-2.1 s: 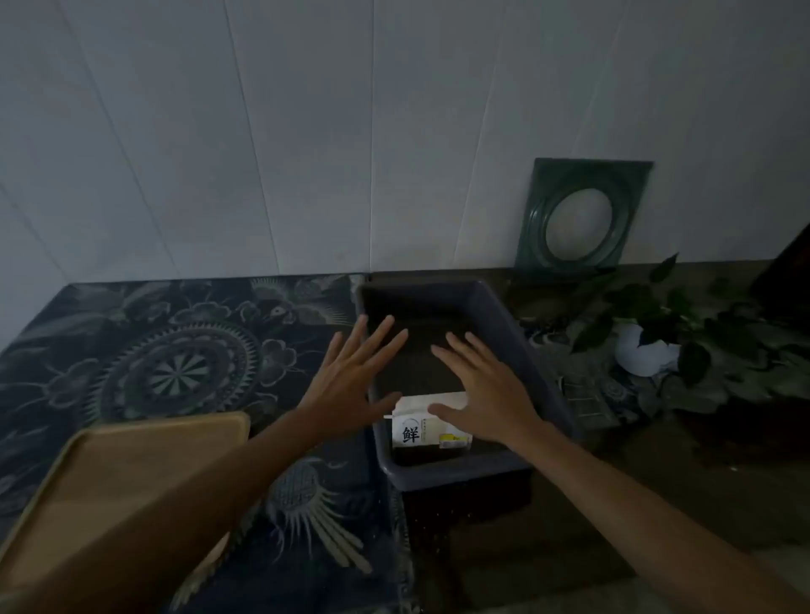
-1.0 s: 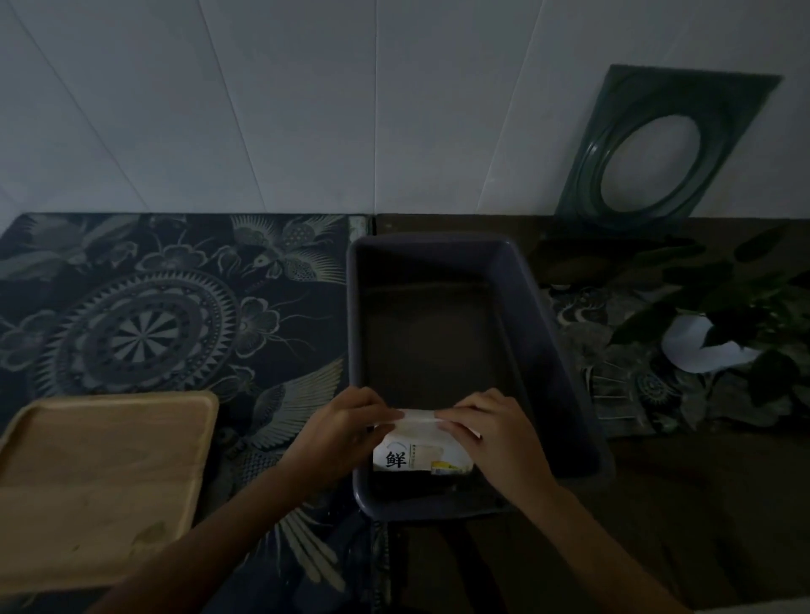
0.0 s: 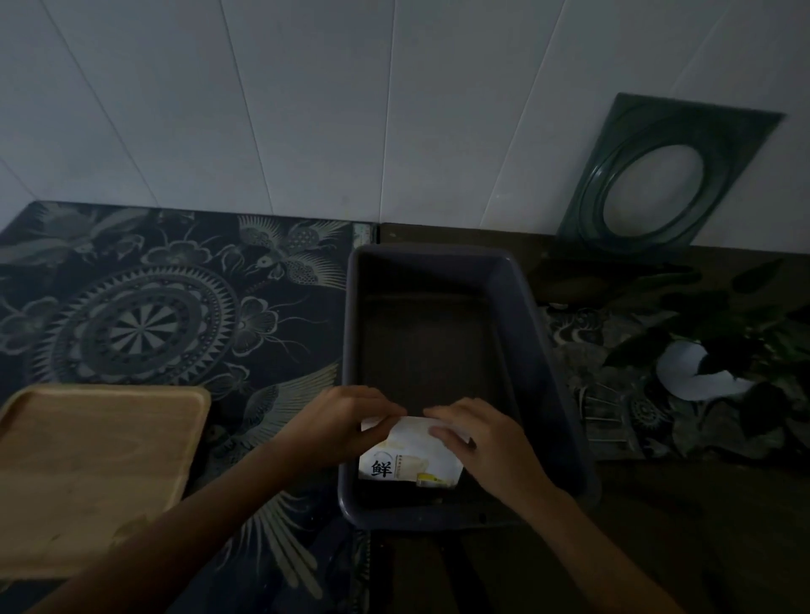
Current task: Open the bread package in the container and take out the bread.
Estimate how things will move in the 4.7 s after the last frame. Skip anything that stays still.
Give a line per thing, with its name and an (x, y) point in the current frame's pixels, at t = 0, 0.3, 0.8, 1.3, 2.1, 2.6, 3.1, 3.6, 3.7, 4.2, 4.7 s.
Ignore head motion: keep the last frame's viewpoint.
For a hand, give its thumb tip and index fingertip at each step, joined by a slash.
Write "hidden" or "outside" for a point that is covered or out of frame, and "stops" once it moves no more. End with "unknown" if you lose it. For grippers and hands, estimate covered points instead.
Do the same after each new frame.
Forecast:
white paper bread bag: (411, 453) (411, 454) (406, 445) (410, 440) (412, 443) (406, 447) (410, 450) (408, 450) (410, 450) (410, 450) (403, 437)
left hand: (396, 418)/(407, 410) (409, 416)/(411, 418) (407, 393)/(414, 393) (406, 383)/(413, 381) (401, 369)/(406, 363) (409, 381)/(413, 376) (398, 383)/(405, 378) (388, 385)/(394, 380) (389, 386)/(394, 379) (383, 381)/(397, 371) (381, 378)/(392, 368)
right hand: (435, 429)/(426, 410) (436, 421)/(431, 416) (423, 438)/(423, 429) (426, 458)/(422, 454) (430, 535)/(425, 526) (422, 434)/(396, 413) (386, 489)/(390, 420) (384, 465)/(385, 411) (386, 463)/(390, 414) (387, 461)/(396, 414) (398, 473)/(385, 405)

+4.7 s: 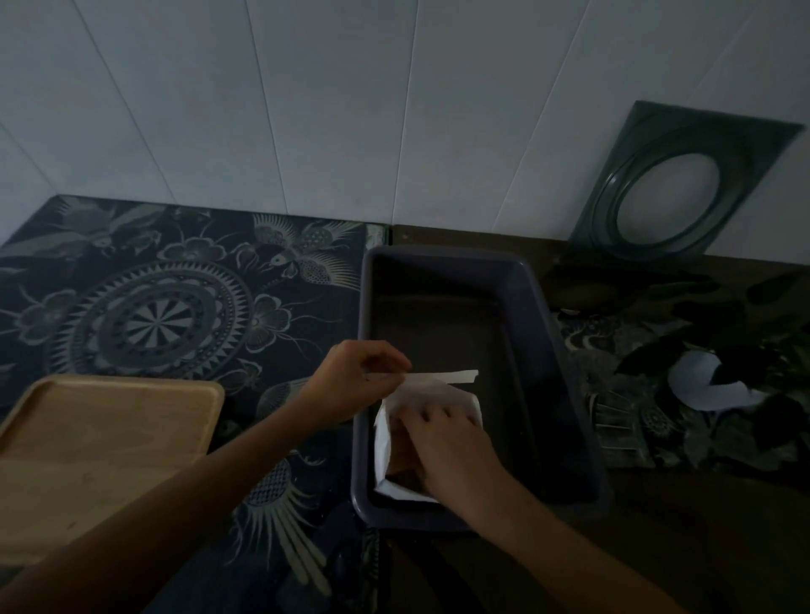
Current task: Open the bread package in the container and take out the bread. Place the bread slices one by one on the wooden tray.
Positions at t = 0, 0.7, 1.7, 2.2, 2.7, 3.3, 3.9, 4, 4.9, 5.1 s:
white paper bread bag: (418, 437) (436, 463) (429, 449) stops
brown bread slice: hidden (442, 448) (501, 364) (385, 385) (164, 468) (85, 500) (137, 490) (135, 489) (122, 485) (121, 491)
brown bread slice: hidden (434, 415) (471, 304) hidden hidden hidden hidden hidden hidden hidden
brown bread slice: hidden (428, 398) (471, 293) hidden hidden hidden hidden hidden hidden hidden
brown bread slice: hidden (424, 386) (471, 280) hidden hidden hidden hidden hidden hidden hidden
left hand: (398, 377)/(410, 368) (407, 383)/(412, 375) (449, 384)/(449, 315) (341, 402)/(341, 346) (85, 499)/(130, 434) outside/(51, 484) (98, 527)/(114, 521) (100, 525)/(115, 519) (81, 546)/(96, 543) (54, 534)/(56, 544)
right hand: (412, 472)/(400, 405) (453, 433)/(440, 378) (539, 340)/(513, 273) (413, 378)/(407, 314) (186, 453)/(217, 402) (96, 482)/(143, 444) (135, 458)/(155, 446) (136, 456)/(155, 447) (131, 449)/(148, 436) (163, 437)/(182, 418)

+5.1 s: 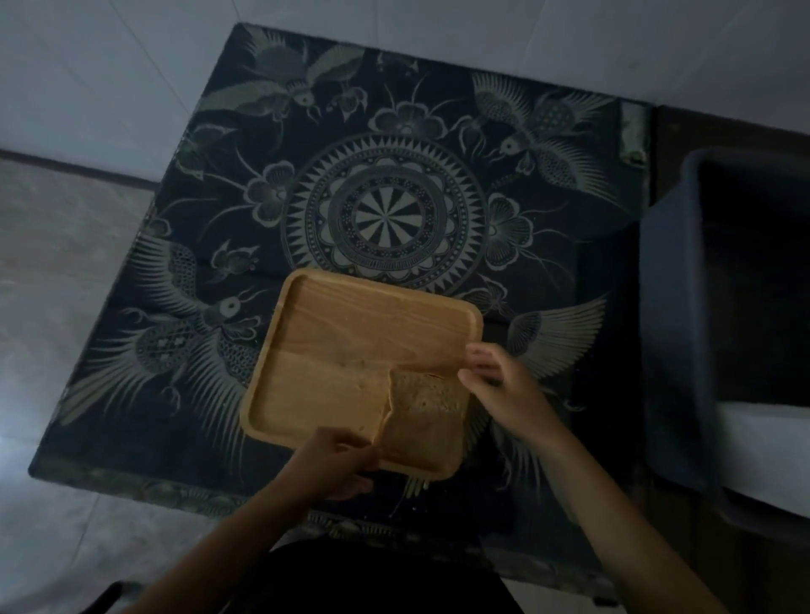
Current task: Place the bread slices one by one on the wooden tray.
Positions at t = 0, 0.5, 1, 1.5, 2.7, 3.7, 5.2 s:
brown bread slice: (424, 417) (424, 410) (417, 413) (392, 400) (294, 384) (297, 395) (294, 397)
left hand: (379, 450)/(377, 456) (394, 406)/(394, 391) (393, 407)/(394, 378) (359, 401)/(357, 370) (256, 380)/(262, 353) (248, 393)/(261, 377) (256, 392)/(260, 380)
right hand: (459, 370)/(462, 347) (454, 403)/(453, 399) (446, 412)/(459, 394) (424, 395)/(439, 373) (324, 379)/(338, 364) (330, 395)/(349, 375) (341, 402)/(348, 381)

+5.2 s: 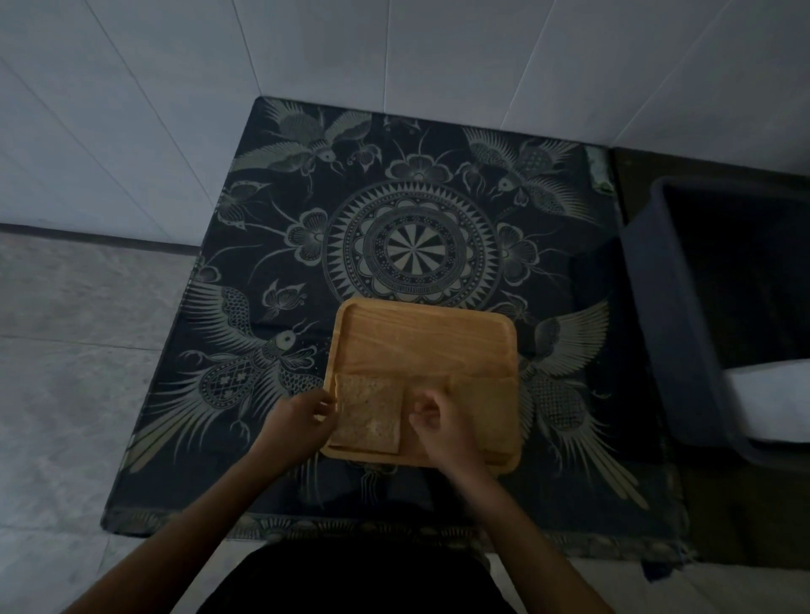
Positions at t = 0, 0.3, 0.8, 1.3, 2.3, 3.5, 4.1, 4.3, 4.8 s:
brown bread slice: (485, 413) (485, 413) (485, 413) (492, 412) (399, 344) (374, 341) stops
left hand: (335, 409)/(333, 400) (382, 377)/(382, 371) (447, 395)/(448, 396) (458, 408)/(453, 398) (372, 340)/(367, 331) (340, 333)/(348, 335) (409, 350)/(401, 345) (430, 367)/(426, 370) (455, 422)/(454, 407)
right hand: (411, 411)/(412, 392) (467, 377)/(464, 370) (526, 396)/(527, 389) (511, 402)/(512, 394) (422, 335)/(431, 329) (403, 340)/(408, 333) (495, 359)/(493, 349) (518, 376)/(518, 369) (504, 416)/(503, 410)

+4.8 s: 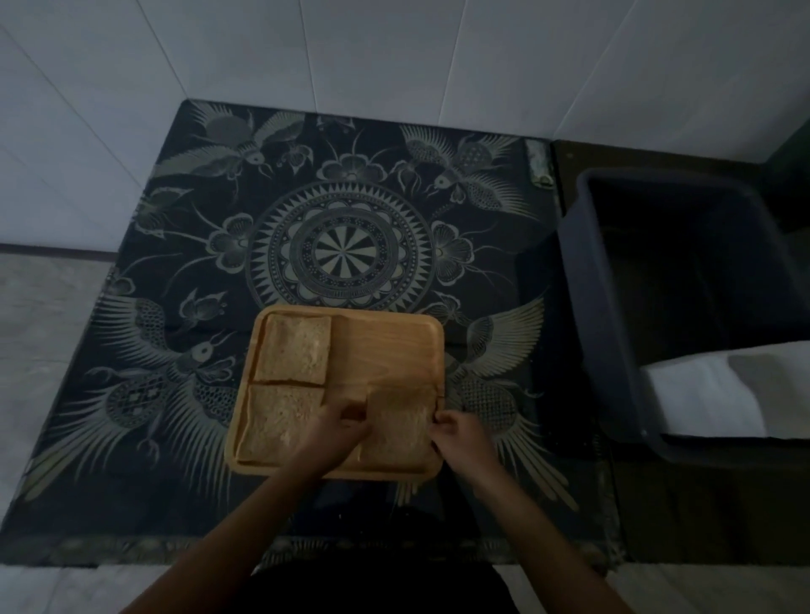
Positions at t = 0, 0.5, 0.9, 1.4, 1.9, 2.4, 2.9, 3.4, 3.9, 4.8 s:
brown bread slice: (400, 424) (395, 433) (395, 433) (400, 408) (401, 351) stops
left hand: (370, 430)/(371, 414) (366, 437)/(368, 418) (363, 439)/(371, 419) (369, 411)/(370, 398) (373, 358)/(371, 345) (373, 357)/(381, 340) (367, 392)/(362, 373) (366, 400)/(365, 377) (348, 377)/(348, 363) (233, 409)/(244, 405)
right hand: (425, 421)/(429, 414) (419, 433)/(422, 425) (418, 433)/(424, 421) (421, 405)/(428, 400) (423, 351)/(431, 342) (426, 357)/(431, 348) (434, 407)/(436, 397) (424, 403)/(433, 382) (422, 397)/(431, 379) (309, 413)/(324, 402)

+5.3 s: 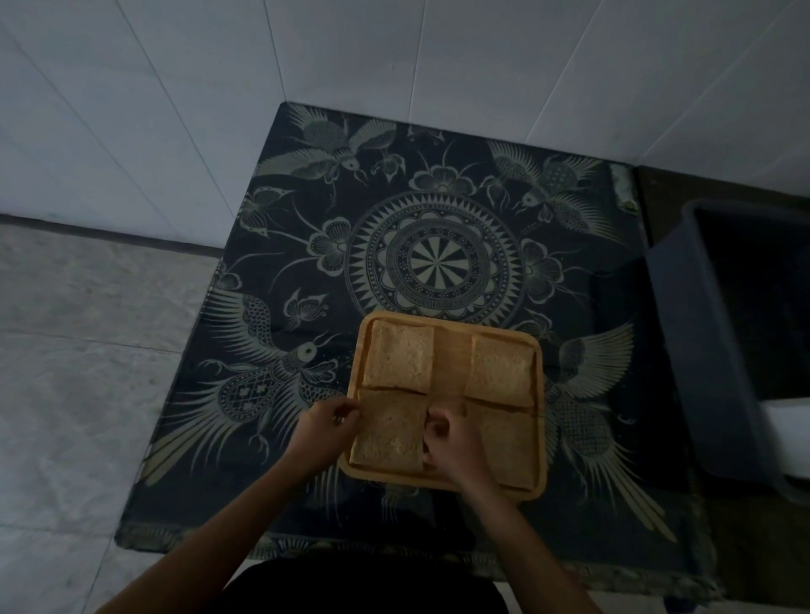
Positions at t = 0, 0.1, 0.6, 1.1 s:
left hand: (354, 412)/(361, 410) (355, 412)/(362, 409) (358, 413)/(364, 410) (362, 386)/(371, 348)
right hand: (426, 425)/(425, 410) (425, 426)/(425, 410) (425, 425)/(426, 407) (426, 384)/(454, 344)

